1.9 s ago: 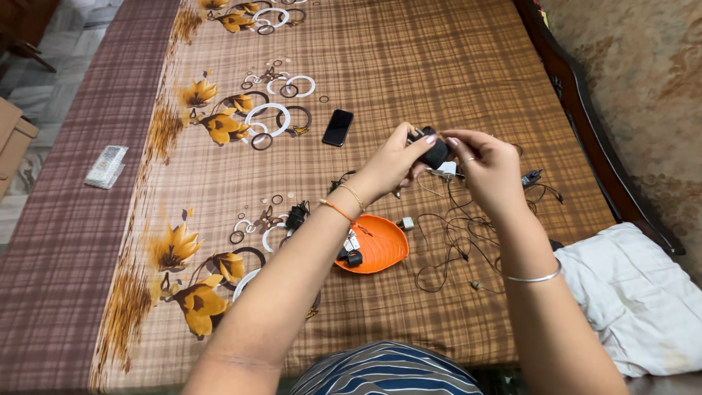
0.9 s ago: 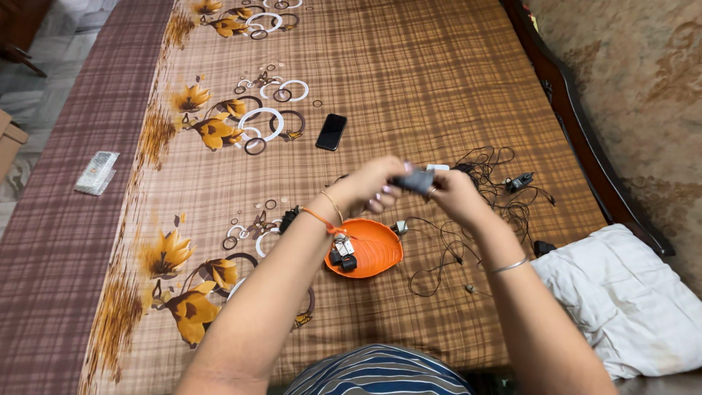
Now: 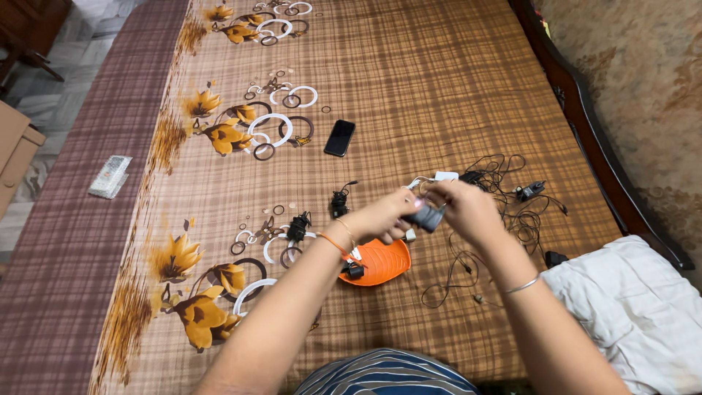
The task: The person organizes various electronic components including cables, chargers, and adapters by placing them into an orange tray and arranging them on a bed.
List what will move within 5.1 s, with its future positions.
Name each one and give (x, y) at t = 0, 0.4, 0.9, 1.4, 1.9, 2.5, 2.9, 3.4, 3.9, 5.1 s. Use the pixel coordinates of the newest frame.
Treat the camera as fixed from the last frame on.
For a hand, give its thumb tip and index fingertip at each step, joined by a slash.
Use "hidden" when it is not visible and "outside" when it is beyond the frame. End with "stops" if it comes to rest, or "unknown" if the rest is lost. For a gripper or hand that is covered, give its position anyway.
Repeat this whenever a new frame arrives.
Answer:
small black charger with cable: (424, 215) (390, 173) (406, 206) (419, 234) (391, 194) (398, 197) (409, 224) (410, 237) (412, 216) (392, 202)
left hand: (415, 198)/(410, 204) (380, 171)/(379, 176) (404, 199)/(399, 205) (415, 216)/(411, 223) (375, 182)/(381, 185) (384, 185)/(386, 192) (407, 214)/(402, 220) (405, 221)/(403, 228) (397, 201)/(400, 205) (386, 194)/(383, 199)
right hand: (431, 199)/(430, 188) (410, 223)/(417, 219) (424, 204)/(430, 202) (429, 217)/(422, 212) (403, 244)/(404, 238) (412, 245)/(409, 241) (421, 218)/(426, 219) (423, 222)/(422, 217) (417, 242)/(416, 239) (406, 225)/(409, 225)

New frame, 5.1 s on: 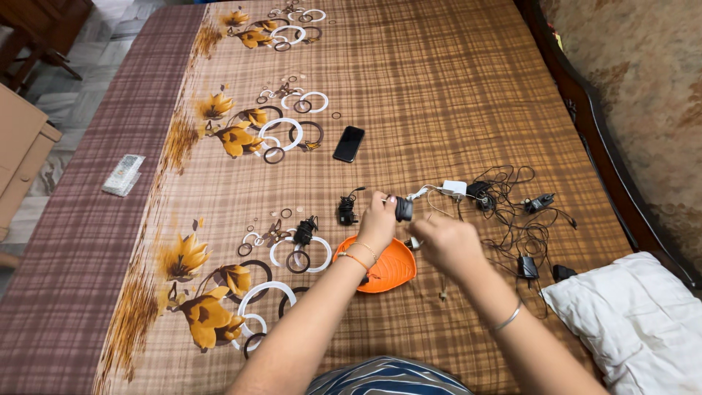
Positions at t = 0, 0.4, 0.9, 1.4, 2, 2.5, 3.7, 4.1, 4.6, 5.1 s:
small black charger with cable: (400, 208) (417, 247) (389, 211) (410, 248) (413, 255) (390, 235) (417, 254) (421, 256) (407, 246) (383, 242)
left hand: (394, 200)/(391, 204) (411, 229)/(408, 235) (384, 204)/(385, 207) (411, 234)/(407, 237) (403, 239)/(405, 244) (376, 224)/(380, 228) (406, 235)/(407, 240) (416, 246)/(414, 248) (408, 244)/(401, 237) (388, 242)/(378, 249)
right hand: (414, 231)/(417, 232) (429, 237)/(418, 230) (404, 249)/(402, 248) (417, 233)/(424, 232) (422, 248)/(422, 243) (405, 273)/(400, 265) (428, 255)/(425, 249) (435, 245)/(425, 232) (412, 253)/(411, 230) (390, 248)/(392, 232)

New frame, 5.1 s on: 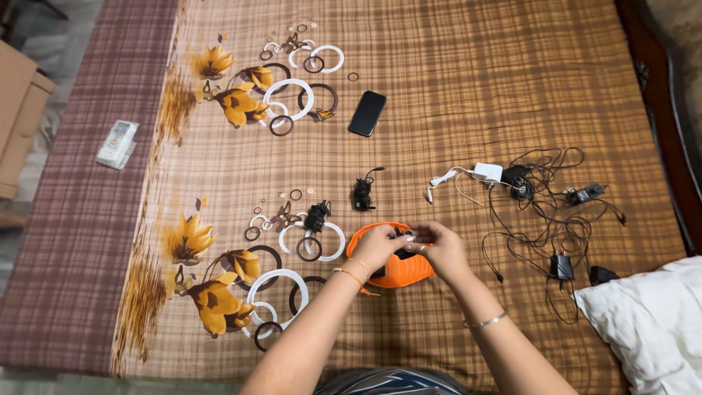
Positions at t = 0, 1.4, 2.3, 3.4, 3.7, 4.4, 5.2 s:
small black charger with cable: (405, 244) (388, 170) (391, 184) stops
large black power adapter with cable: (585, 194) (585, 194) (556, 194) (533, 53) (289, 22) (187, 159) (580, 193)
left hand: (409, 241)/(398, 245) (395, 194)/(378, 172) (385, 214)/(391, 210) (539, 45)/(529, 20) (265, 2)/(274, 8) (160, 131)/(170, 127) (644, 183)/(603, 161)
right hand: (411, 246)/(414, 228) (399, 177)/(400, 167) (549, 195)/(558, 190) (604, 140)/(596, 134) (640, 172)/(634, 165) (674, 171)/(671, 167) (639, 150)/(648, 141)

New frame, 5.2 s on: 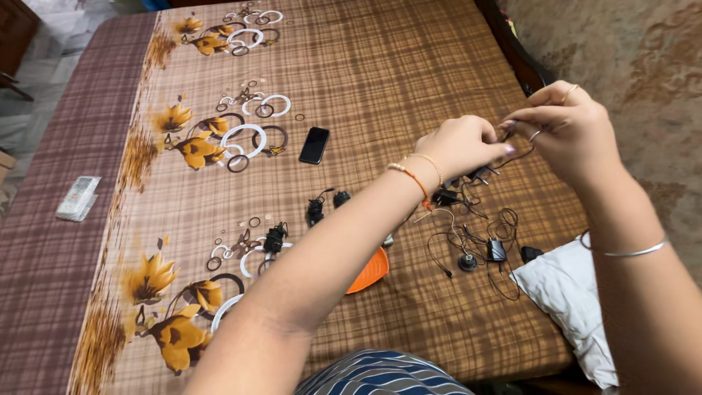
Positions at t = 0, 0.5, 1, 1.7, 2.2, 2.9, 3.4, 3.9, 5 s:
large black power adapter with cable: (478, 168) (424, 110) outside (364, 27) (354, 94) (341, 181) (298, 158) (327, 159) (350, 182)
left hand: (517, 150)/(491, 141) (435, 61)/(440, 88) outside (257, 3)/(262, 12) (157, 55)/(160, 59) (377, 125)/(379, 150) (277, 94)/(305, 133) (286, 117)/(311, 138) (342, 176)/(345, 171)
right hand: (511, 128)/(515, 120) (546, 182)/(537, 171) (566, 249)/(565, 244) (428, 157)/(471, 90) (593, 173)/(584, 175) (428, 132)/(408, 127) (465, 180)/(455, 198) (400, 222)/(404, 223) (407, 201)/(396, 200)

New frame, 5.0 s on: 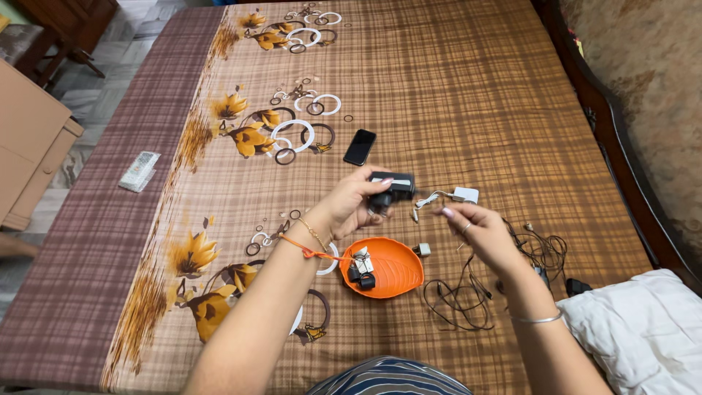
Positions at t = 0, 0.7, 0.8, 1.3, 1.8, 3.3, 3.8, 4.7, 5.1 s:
large black power adapter with cable: (391, 188) (413, 218) (415, 216) (397, 187) (411, 191) (428, 218) (409, 198) (410, 205) (426, 230)
left hand: (386, 181)/(389, 176) (410, 200)/(411, 219) (414, 197)/(414, 209) (392, 165)/(391, 183) (408, 169)/(405, 190) (420, 206)/(416, 210) (398, 186)/(399, 200) (394, 196)/(400, 208) (416, 213)/(401, 215)
right hand: (447, 214)/(435, 212) (430, 211)/(428, 208) (431, 194)/(429, 188) (410, 219)/(401, 203) (415, 220)/(418, 213) (443, 219)/(437, 212) (429, 228)/(430, 227) (427, 249)/(423, 242) (438, 214)/(448, 211)

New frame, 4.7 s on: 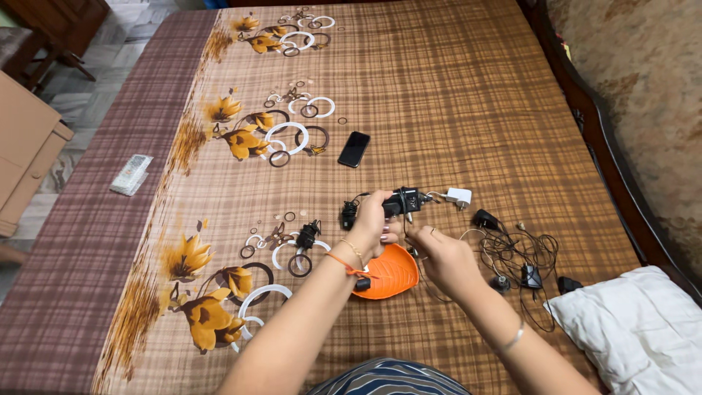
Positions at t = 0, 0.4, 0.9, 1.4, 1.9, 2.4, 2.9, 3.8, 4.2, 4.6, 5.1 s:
large black power adapter with cable: (403, 202) (418, 227) (422, 218) (396, 196) (414, 223) (422, 235) (393, 201) (408, 235) (403, 217) (409, 233) (423, 253)
left hand: (386, 193)/(393, 204) (408, 209)/(394, 212) (410, 204)/(410, 222) (380, 186)/(384, 200) (401, 207)/(389, 208) (416, 221)/(412, 238) (380, 190)/(386, 204) (399, 217)/(389, 219) (390, 208)/(395, 219) (398, 220)/(388, 223) (415, 235)/(410, 247)
right hand: (420, 245)/(416, 238) (430, 210)/(439, 207) (426, 231)/(421, 223) (421, 238)/(418, 232) (423, 216)/(435, 212) (436, 230)/(430, 224) (411, 252)/(410, 249) (412, 218)/(423, 221) (417, 254)/(414, 246) (423, 225)/(433, 223) (427, 245)/(424, 242)

